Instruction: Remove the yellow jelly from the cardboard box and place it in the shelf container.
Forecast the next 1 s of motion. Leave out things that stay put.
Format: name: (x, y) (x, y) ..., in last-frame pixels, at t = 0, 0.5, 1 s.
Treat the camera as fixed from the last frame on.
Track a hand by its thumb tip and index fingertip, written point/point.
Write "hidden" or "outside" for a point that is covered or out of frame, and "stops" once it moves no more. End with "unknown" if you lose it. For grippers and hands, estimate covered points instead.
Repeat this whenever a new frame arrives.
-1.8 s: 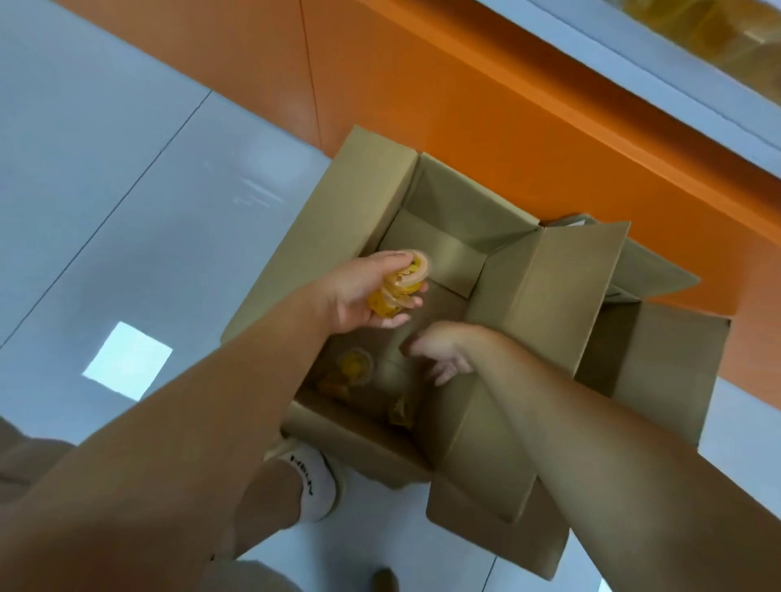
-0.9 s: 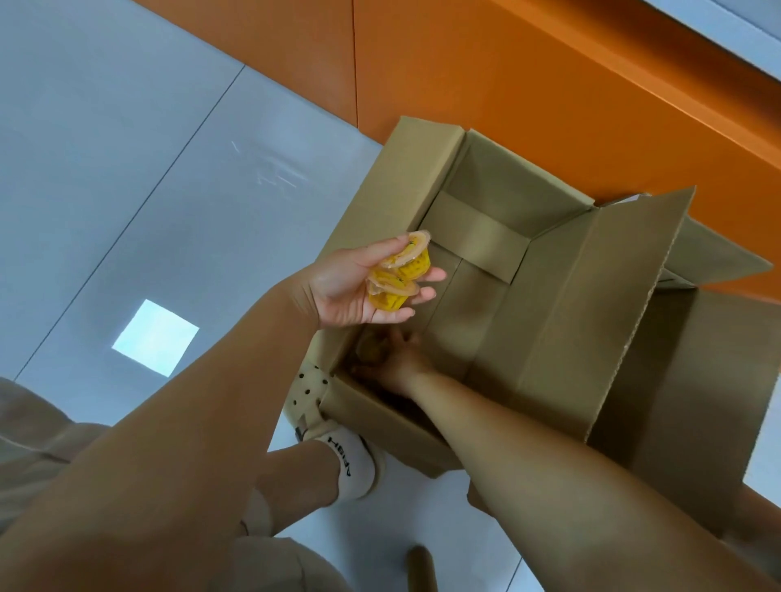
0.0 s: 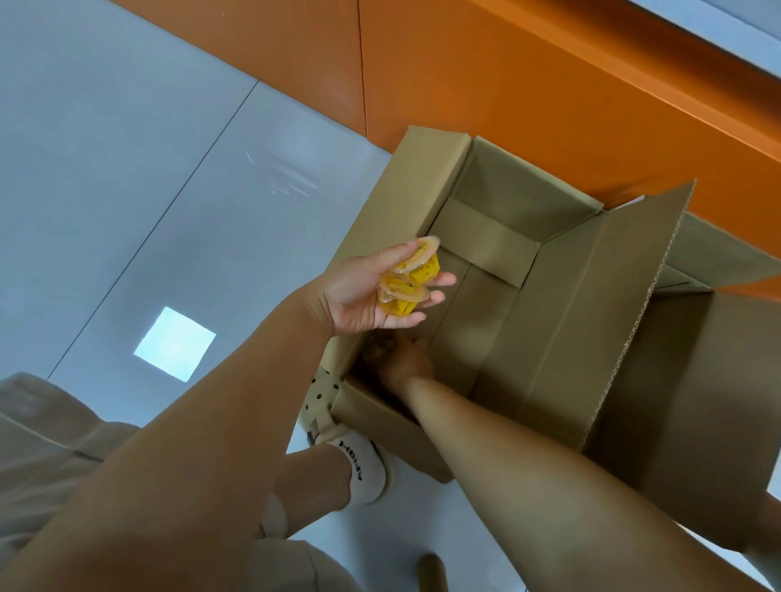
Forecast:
yellow jelly cups: (409, 277) (407, 274) (499, 250)
yellow jelly cups: (379, 350) (401, 357) (604, 268)
left hand: (418, 244)/(442, 247) (417, 239)/(440, 249) (506, 202)/(536, 234)
right hand: (371, 352)/(382, 330) (407, 340)/(410, 321) (607, 263)/(607, 213)

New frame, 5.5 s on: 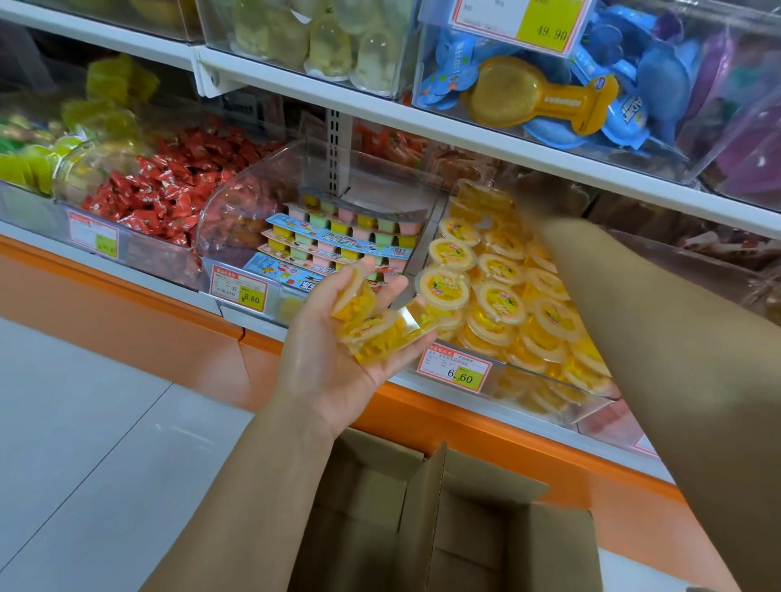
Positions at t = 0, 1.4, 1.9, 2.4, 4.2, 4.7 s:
yellow jelly cups: (376, 325) (377, 330) (382, 331) (406, 331) (395, 339) (398, 345)
left hand: (366, 266)/(387, 260) (366, 272)/(381, 267) (377, 281)/(389, 271) (401, 311)/(403, 262) (407, 313)/(403, 272) (410, 319)/(407, 279)

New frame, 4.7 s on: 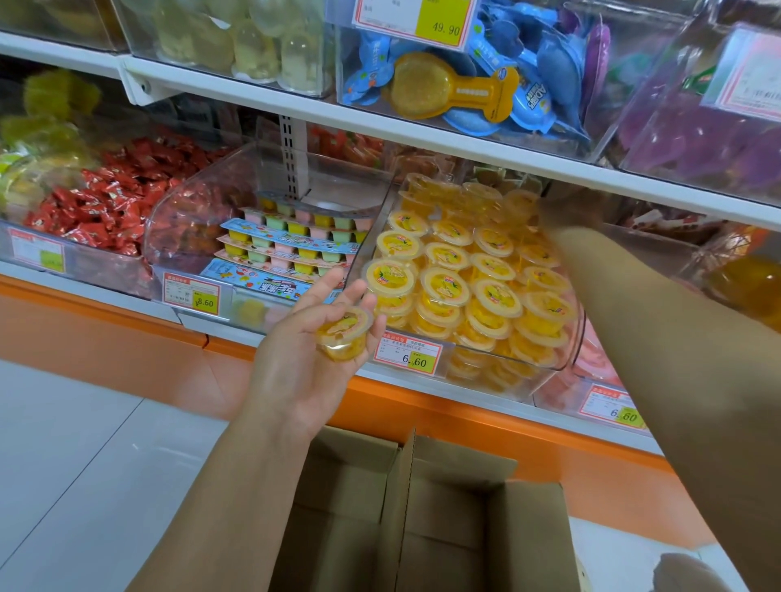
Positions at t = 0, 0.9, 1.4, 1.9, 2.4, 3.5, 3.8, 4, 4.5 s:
yellow jelly cups: (344, 333) (390, 251) hidden hidden hidden hidden hidden hidden hidden
left hand: (353, 307)/(349, 269) (368, 199)/(374, 187) (359, 196)/(364, 176) (432, 219)/(425, 189) (422, 215)/(429, 194) (463, 181)/(470, 162) (411, 219)/(422, 195) (420, 237)/(423, 216) (420, 239)/(425, 216)

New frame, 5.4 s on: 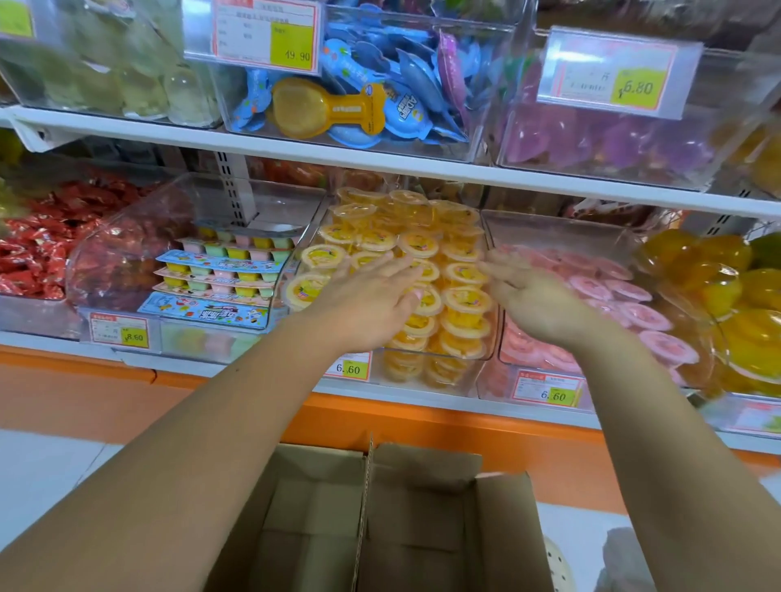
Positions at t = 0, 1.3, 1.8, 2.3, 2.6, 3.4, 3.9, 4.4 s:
left hand: (418, 286)/(422, 260) (416, 287)/(421, 260) (371, 258)/(377, 227) (294, 309)/(303, 272) (293, 309)/(302, 270) (315, 310)/(323, 262) (463, 369)/(490, 318) (585, 365)/(563, 308)
right hand: (492, 279)/(474, 257) (472, 283)/(463, 255) (489, 287)/(475, 253) (479, 330)/(470, 288) (427, 333)/(424, 278) (480, 317)/(469, 267) (593, 338)/(580, 289) (602, 367)/(595, 320)

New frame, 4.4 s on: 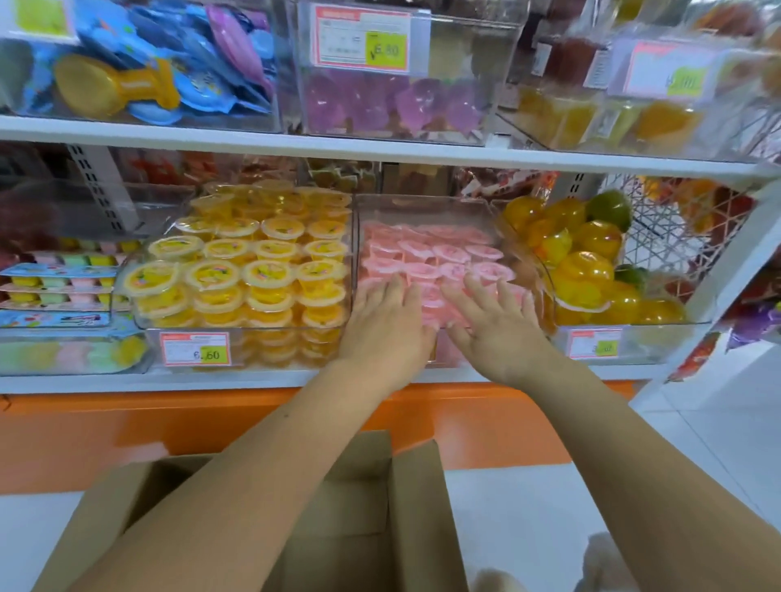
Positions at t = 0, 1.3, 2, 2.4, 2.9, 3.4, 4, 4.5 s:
left hand: (432, 317)/(413, 270) (393, 280)/(392, 263) (421, 247)/(412, 227) (419, 245)/(410, 224) (430, 244)/(420, 219) (437, 317)/(435, 281) (421, 287)/(412, 251) (425, 262)/(413, 239)
right hand: (449, 318)/(443, 277) (422, 263)/(413, 244) (436, 244)/(434, 226) (451, 234)/(445, 216) (488, 224)/(481, 209) (459, 317)/(454, 280) (452, 283)/(445, 258) (442, 261)/(441, 242)

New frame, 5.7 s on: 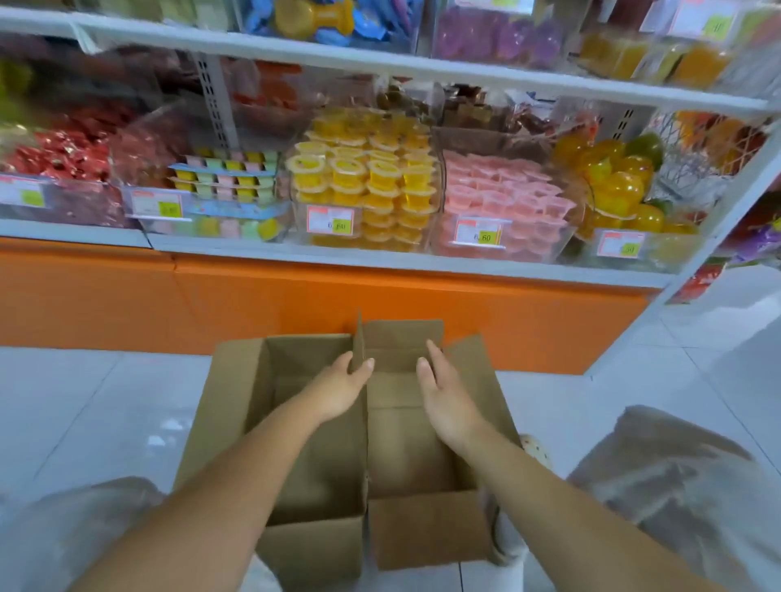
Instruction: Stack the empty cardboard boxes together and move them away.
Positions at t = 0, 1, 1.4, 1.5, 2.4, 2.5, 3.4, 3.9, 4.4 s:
large cardboard box: (305, 439) (413, 450) (504, 465) (522, 459) (706, 455) (744, 458) outside outside outside
small cardboard box: (417, 427) (517, 427) (608, 433) (629, 434) outside outside outside outside outside
left hand: (376, 357)/(353, 347) (489, 415)/(457, 402) (584, 432)/(538, 417) (604, 438)/(557, 422) outside outside outside outside outside
right hand: (420, 360)/(425, 339) (532, 482)/(533, 473) (609, 473)/(593, 474) (626, 475)/(614, 476) outside outside outside outside outside

